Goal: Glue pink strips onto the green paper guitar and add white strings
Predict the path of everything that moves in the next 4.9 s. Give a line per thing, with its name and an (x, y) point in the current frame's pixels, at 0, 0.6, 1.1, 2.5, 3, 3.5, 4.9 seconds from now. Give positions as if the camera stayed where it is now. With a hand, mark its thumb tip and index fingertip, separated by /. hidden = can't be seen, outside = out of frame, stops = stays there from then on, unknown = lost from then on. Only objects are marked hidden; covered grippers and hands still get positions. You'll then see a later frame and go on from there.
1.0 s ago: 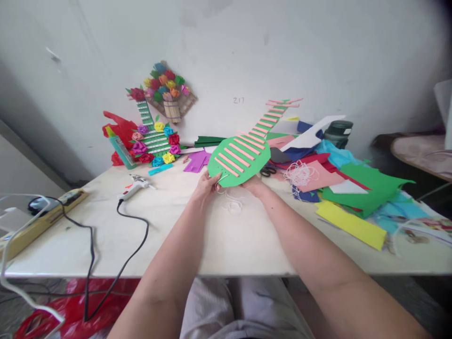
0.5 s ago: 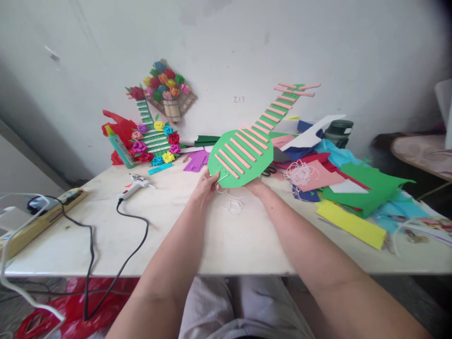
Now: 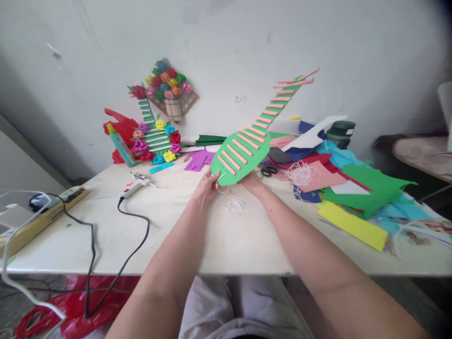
green paper guitar with pink strips: (248, 147) (218, 125) (222, 127) (252, 149) (248, 144) (251, 151) (234, 147)
right hand: (233, 175)/(234, 181) (227, 171)/(223, 168) (226, 171)/(222, 169) (232, 169)/(230, 168) (233, 172)/(230, 168) (230, 176)/(234, 179) (256, 165)/(255, 152)

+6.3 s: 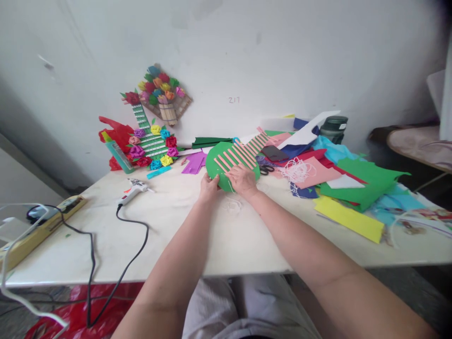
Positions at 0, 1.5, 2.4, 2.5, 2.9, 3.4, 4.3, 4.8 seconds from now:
green paper guitar with pink strips: (237, 158) (225, 165) stops
white string: (234, 201) (235, 190) (231, 190) (231, 190) (225, 188) (228, 192) (232, 189) (226, 187)
left hand: (222, 174)/(218, 172) (205, 175)/(205, 174) (228, 174)/(228, 181) (224, 171)/(227, 176) (194, 165)/(198, 170) (193, 170)/(191, 179) (185, 175)/(187, 177) (198, 178)/(197, 180)
right hand: (226, 172)/(227, 177) (263, 151)/(258, 153) (235, 161)/(231, 166) (240, 160)/(236, 164) (248, 158)/(244, 162) (264, 150)/(258, 155) (262, 150)/(257, 157) (239, 186)/(238, 182)

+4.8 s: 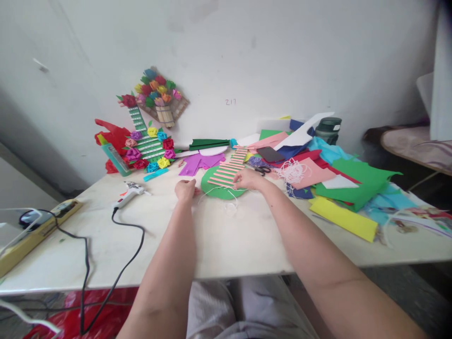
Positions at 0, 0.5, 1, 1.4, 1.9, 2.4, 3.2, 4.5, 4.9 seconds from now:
green paper guitar with pink strips: (229, 174) (225, 173) (221, 165) (210, 151) (198, 148) (211, 154) (196, 149) (224, 161) (227, 156)
white string: (223, 188) (224, 188) (225, 183) (237, 166) (233, 181) (227, 180) (213, 186) (213, 196) (213, 196)
left hand: (195, 180)/(193, 182) (208, 181)/(202, 185) (206, 174)/(205, 173) (188, 167)/(188, 166) (170, 168)/(172, 165) (179, 167)/(181, 164) (170, 171)/(172, 166) (189, 168)/(192, 165) (180, 165)/(192, 165)
right hand: (235, 188)/(235, 184) (238, 187)/(237, 186) (233, 177)/(238, 179) (257, 148)/(258, 157) (283, 153)/(277, 154) (250, 157)/(246, 166) (223, 193)/(226, 194) (241, 165)/(245, 171) (242, 162)/(248, 167)

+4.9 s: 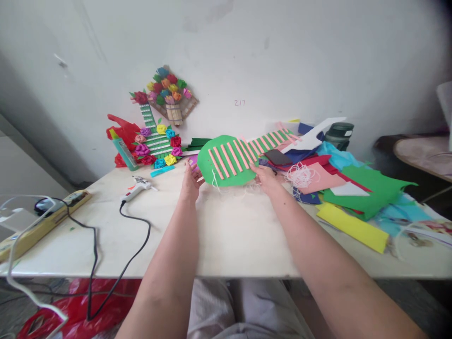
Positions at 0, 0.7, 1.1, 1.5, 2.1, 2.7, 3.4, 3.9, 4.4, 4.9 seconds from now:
green paper guitar with pink strips: (235, 156) (230, 156) (227, 159) (224, 161) (222, 156) (223, 156) (223, 160) (215, 163) (216, 168) (210, 164)
white string: (222, 190) (226, 188) (232, 186) (237, 180) (217, 189) (217, 193) (222, 170) (222, 170) (231, 167) (228, 168)
left hand: (188, 163)/(199, 164) (204, 167)/(207, 172) (200, 169)/(201, 173) (194, 169)/(196, 173) (193, 167)/(195, 170) (194, 167)/(195, 169) (192, 168)/(194, 171) (182, 169)/(185, 172) (175, 171)/(180, 170) (170, 173)/(175, 171)
right hand: (249, 163)/(255, 169) (240, 174)/(247, 179) (280, 147)/(277, 155) (281, 152)/(277, 158) (231, 187)/(228, 184) (226, 193)/(227, 195) (249, 169)/(247, 165) (257, 166)/(259, 168) (270, 164)/(273, 164) (269, 164)/(273, 166)

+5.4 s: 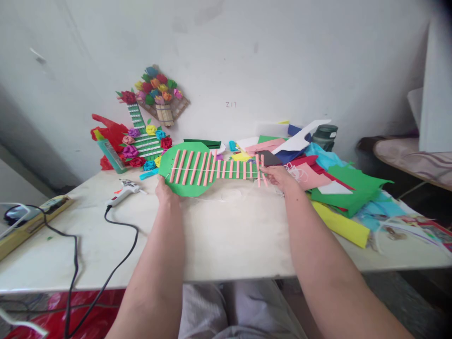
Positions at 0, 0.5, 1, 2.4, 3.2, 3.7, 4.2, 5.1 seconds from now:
green paper guitar with pink strips: (203, 168) (202, 155) (192, 158) (169, 158) (152, 165) (153, 166) (156, 159) (190, 157)
white string: (218, 172) (214, 158) (205, 165) (191, 169) (183, 170) (184, 170) (186, 168) (203, 174)
left hand: (160, 175)/(164, 172) (169, 177)/(175, 174) (206, 170)/(207, 173) (202, 172)/(195, 172) (195, 169)/(190, 167) (195, 168)/(190, 167) (199, 170)/(192, 167) (212, 179)/(210, 175)
right hand: (259, 168)/(266, 172) (255, 163)/(263, 170) (233, 167)/(241, 175) (223, 179)/(226, 185) (212, 197)/(215, 202) (210, 191)/(215, 193) (229, 178)/(233, 185) (231, 174)/(234, 179)

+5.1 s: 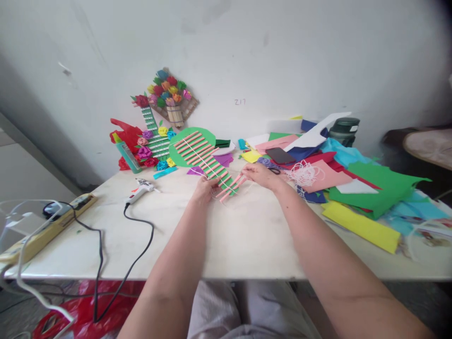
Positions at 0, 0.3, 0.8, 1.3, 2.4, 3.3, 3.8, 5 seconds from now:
green paper guitar with pink strips: (201, 156) (200, 154) (203, 158) (201, 157) (193, 151) (183, 147) (180, 149) (168, 158)
white string: (213, 172) (214, 172) (214, 172) (213, 173) (208, 168) (201, 163) (200, 162) (192, 167)
right hand: (242, 172)/(245, 177) (238, 177)/(239, 183) (235, 179)/(230, 177) (235, 182)/(230, 181) (237, 183)/(231, 183) (231, 189)/(234, 184) (233, 190)/(233, 178) (235, 189)/(236, 191)

